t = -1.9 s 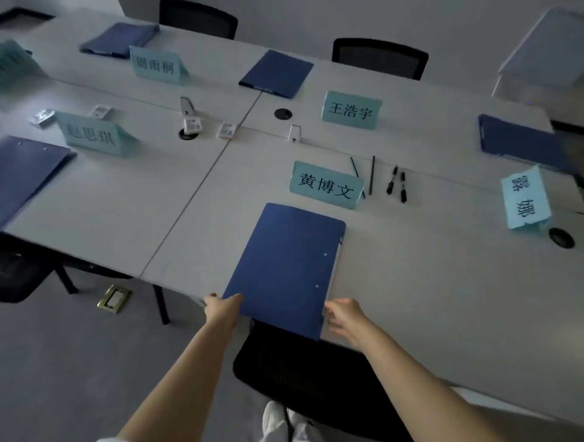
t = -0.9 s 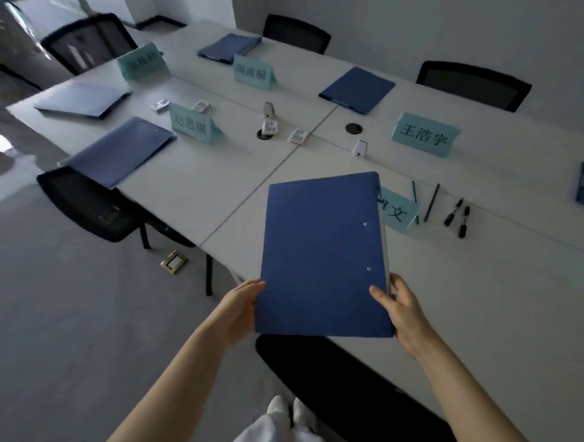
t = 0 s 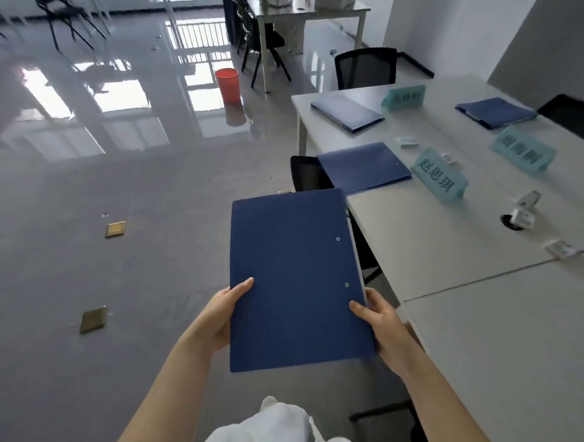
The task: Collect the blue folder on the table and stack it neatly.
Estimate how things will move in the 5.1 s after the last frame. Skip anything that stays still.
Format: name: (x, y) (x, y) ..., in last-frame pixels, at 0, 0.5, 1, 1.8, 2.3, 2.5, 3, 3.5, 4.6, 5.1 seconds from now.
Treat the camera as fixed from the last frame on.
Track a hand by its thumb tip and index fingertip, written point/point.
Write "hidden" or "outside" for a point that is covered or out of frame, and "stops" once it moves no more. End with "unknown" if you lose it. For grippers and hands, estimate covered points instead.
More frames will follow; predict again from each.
blue folder: (297, 280) (260, 215) (255, 158) (261, 129) (271, 127) (274, 126) (258, 124) (249, 108) hidden hidden
blue folder: (364, 168) (364, 168) (364, 168) (363, 171) (363, 155) (348, 140) (288, 127) (262, 119) (264, 79) (280, 65)
left hand: (256, 280)/(265, 287) (231, 213)/(238, 220) (239, 153)/(243, 161) (248, 119)/(250, 129) (259, 114)/(261, 125) (261, 109)/(262, 123) (257, 102)/(261, 123) (239, 92)/(242, 108) (249, 55)/(250, 62) (269, 41)/(271, 49)
right hand: (350, 303)/(347, 292) (299, 219)/(298, 220) (325, 180)/(322, 182) (346, 184)/(341, 193) (347, 164)/(355, 167) (343, 150)/(345, 142) (312, 124)/(310, 115) (294, 118)/(289, 111) (280, 63)/(282, 62) (294, 51)/(295, 52)

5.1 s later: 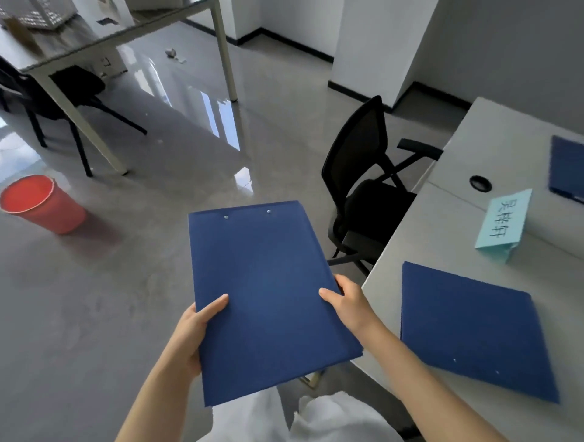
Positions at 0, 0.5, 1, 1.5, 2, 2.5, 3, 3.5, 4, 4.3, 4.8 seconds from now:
blue folder: (268, 299) (275, 221) (303, 201) (286, 187) (272, 187) (257, 180) (223, 157) hidden hidden hidden hidden
blue folder: (474, 328) (474, 328) (467, 325) (400, 297) (397, 300) (400, 256) (291, 140) (261, 105) (294, 76) (304, 57) (350, 47)
left hand: (230, 297)/(235, 297) (250, 205)/(253, 206) (283, 189)/(284, 189) (271, 175)/(272, 174) (256, 174)/(258, 173) (240, 164)/(242, 167) (213, 120)/(220, 137) (235, 81)/(239, 93) (274, 46)/(276, 60) (289, 26)/(290, 36) (340, 10)/(337, 21)
right hand: (321, 286)/(316, 281) (327, 260)/(323, 260) (387, 298)/(408, 303) (350, 272)/(348, 271) (340, 311)/(331, 312) (350, 243)/(353, 249) (263, 169)/(270, 173) (282, 123)/(286, 126) (334, 64)/(318, 77) (331, 43)/(326, 54) (370, 33)/(369, 37)

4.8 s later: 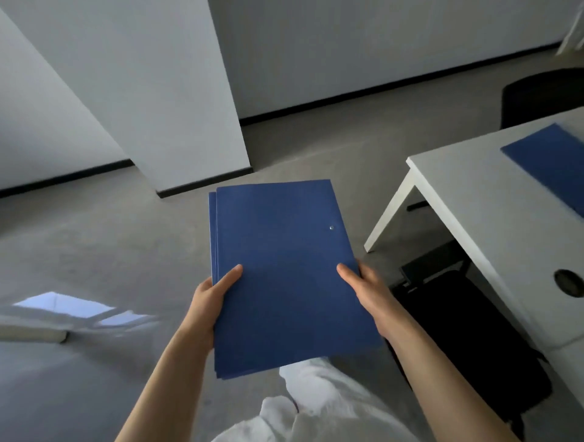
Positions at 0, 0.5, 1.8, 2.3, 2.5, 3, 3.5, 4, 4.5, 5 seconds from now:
blue folder: (290, 275) (311, 136) (455, 47) (472, 42) (471, 43) (492, 24) (484, 24) (493, 12) outside hidden
blue folder: (552, 164) (552, 164) (552, 164) (569, 166) (546, 156) (528, 143) (536, 132) (571, 69) (524, 24) (540, 10)
left hand: (243, 267)/(247, 276) (281, 131)/(282, 138) (449, 24)/(446, 31) (465, 28)/(464, 31) (467, 30)/(463, 36) (490, 9)/(484, 20) (483, 8)/(479, 19) outside/(487, 8) outside outside
right hand: (338, 264)/(331, 262) (349, 131)/(344, 135) (486, 64)/(477, 74) (502, 133)/(523, 142) (482, 127)/(502, 133) (471, 120)/(465, 122) (498, 106)/(505, 110) (518, 56)/(532, 49) (521, 4)/(527, 16) (558, 7)/(562, 5)

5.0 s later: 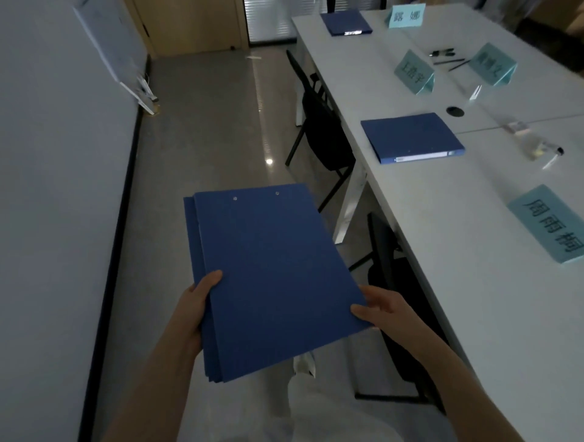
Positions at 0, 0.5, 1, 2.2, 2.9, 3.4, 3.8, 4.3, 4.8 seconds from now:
blue folder: (277, 278) (272, 155) (265, 87) (323, 45) (321, 49) (311, 39) (267, 20) hidden hidden
blue folder: (412, 138) (412, 138) (412, 138) (393, 139) (397, 136) (375, 62) (294, 63) (234, 45) (234, 35)
left hand: (225, 271)/(231, 275) (228, 165)/(238, 178) (248, 94)/(248, 99) (309, 63)/(309, 65) (308, 65)/(309, 67) (294, 59)/(291, 62) (254, 45)/(250, 50) (210, 23)/(207, 29) (211, 8)/(211, 15)
right hand: (352, 305)/(343, 292) (313, 170)/(306, 189) (299, 114)/(307, 127) (363, 152)/(358, 153) (377, 135)/(380, 137) (367, 76)/(367, 67) (316, 64)/(315, 64) (255, 37)/(255, 41) (257, 18)/(257, 33)

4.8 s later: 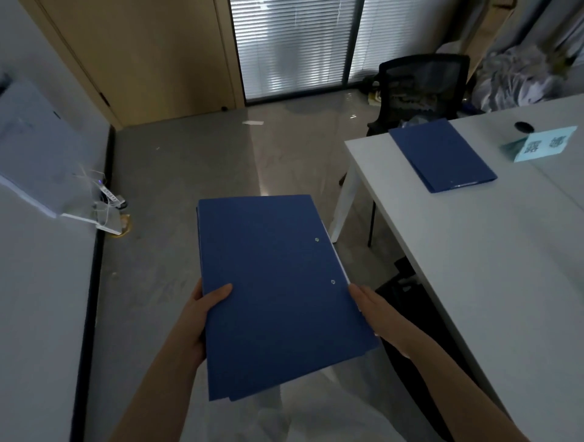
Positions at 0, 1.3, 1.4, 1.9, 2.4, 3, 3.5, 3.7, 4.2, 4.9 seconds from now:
blue folder: (281, 292) (300, 55) (314, 52) (363, 27) (371, 11) (377, 21) (361, 6) (360, 4) outside hidden
blue folder: (442, 155) (442, 155) (442, 155) (442, 155) (447, 153) (419, 70) (372, 63) (370, 58) (394, 40) (435, 24)
left hand: (234, 287)/(229, 270) (283, 60)/(284, 67) (298, 55)/(299, 62) (346, 42)/(346, 48) (363, 22)/(364, 33) (374, 25)/(379, 34) (363, 8)/(367, 18) (359, 7)/(363, 18) outside/(390, 14) outside/(433, 0)
right hand: (346, 284)/(339, 294) (338, 94)/(327, 106) (353, 101)/(344, 102) (391, 118)/(380, 128) (408, 125)/(408, 128) (393, 42)/(394, 49) (364, 55)/(363, 58) (376, 44)/(377, 50) (410, 28)/(402, 42) (452, 5)/(452, 15)

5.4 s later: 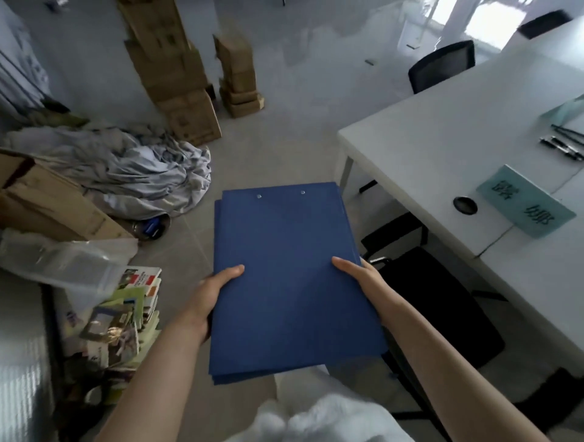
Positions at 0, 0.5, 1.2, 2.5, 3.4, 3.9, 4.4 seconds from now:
blue folder: (292, 278) (300, 191) (309, 130) (421, 106) (406, 109) (404, 116) (418, 123)
left hand: (247, 268)/(251, 271) (267, 156)/(273, 165) (288, 80)/(292, 92) (422, 64)/(429, 77) (415, 79)/(434, 86) (415, 86)/(430, 91) (432, 91)/(439, 96)
right hand: (331, 261)/(331, 256) (331, 160)/(335, 170) (330, 100)/(334, 118) (427, 94)/(436, 108) (396, 102)/(410, 94) (397, 104)/(408, 107) (407, 103)/(409, 121)

